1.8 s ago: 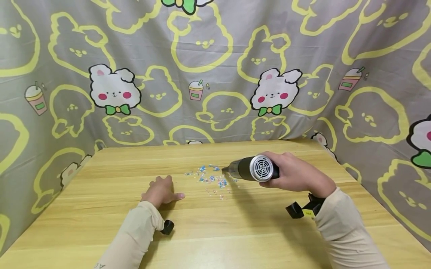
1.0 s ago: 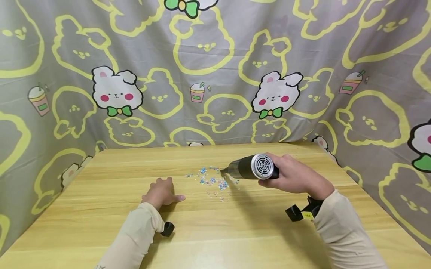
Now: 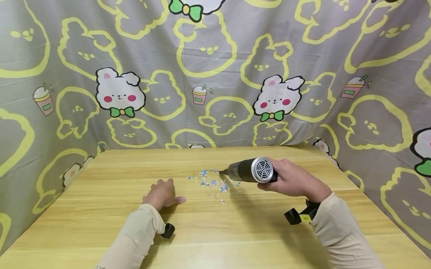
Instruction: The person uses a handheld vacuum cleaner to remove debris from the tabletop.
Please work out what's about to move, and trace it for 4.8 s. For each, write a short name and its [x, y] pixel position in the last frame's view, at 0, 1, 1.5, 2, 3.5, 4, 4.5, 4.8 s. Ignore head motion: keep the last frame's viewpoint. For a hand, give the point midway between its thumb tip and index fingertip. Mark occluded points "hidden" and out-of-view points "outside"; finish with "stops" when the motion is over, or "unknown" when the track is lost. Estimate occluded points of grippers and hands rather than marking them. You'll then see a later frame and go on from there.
black handheld vacuum cleaner: [251, 170] [249, 171] [248, 171] [246, 172] [240, 175] stops
right hand: [258, 180] [257, 180] [255, 180] [253, 181] [246, 183] stops

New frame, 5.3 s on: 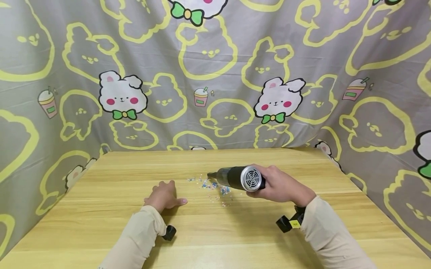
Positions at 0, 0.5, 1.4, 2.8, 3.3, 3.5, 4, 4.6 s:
black handheld vacuum cleaner: [240, 178] [239, 179] [236, 180] [235, 182] stops
right hand: [246, 186] [245, 186] [241, 187] [240, 190] stops

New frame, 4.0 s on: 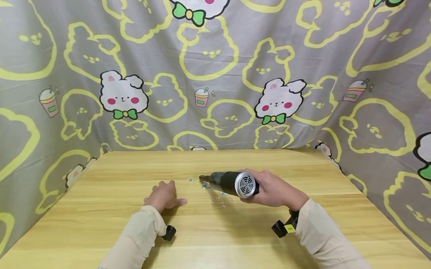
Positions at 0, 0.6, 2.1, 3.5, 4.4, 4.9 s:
right hand: [238, 190] [238, 190] [236, 191] [234, 191] [231, 192] [229, 192]

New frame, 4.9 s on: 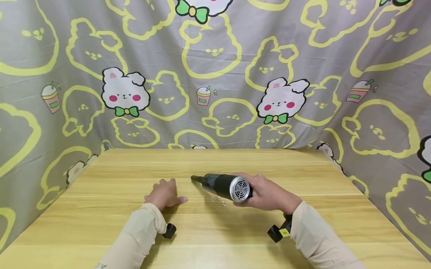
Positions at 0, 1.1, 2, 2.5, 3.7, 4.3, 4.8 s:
black handheld vacuum cleaner: [228, 186] [224, 188] [221, 192] [221, 193] [234, 190] [239, 193] [235, 190]
right hand: [231, 192] [227, 193] [225, 199] [224, 200] [240, 200] [246, 201] [241, 200]

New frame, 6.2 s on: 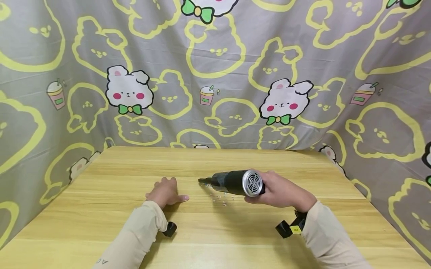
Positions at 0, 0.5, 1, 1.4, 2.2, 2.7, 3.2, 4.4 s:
black handheld vacuum cleaner: [238, 182] [238, 180] [240, 181] [241, 182] [243, 183] [245, 183] [247, 186] [253, 186]
right hand: [244, 193] [242, 190] [246, 191] [247, 192] [250, 195] [252, 196] [254, 199] [262, 199]

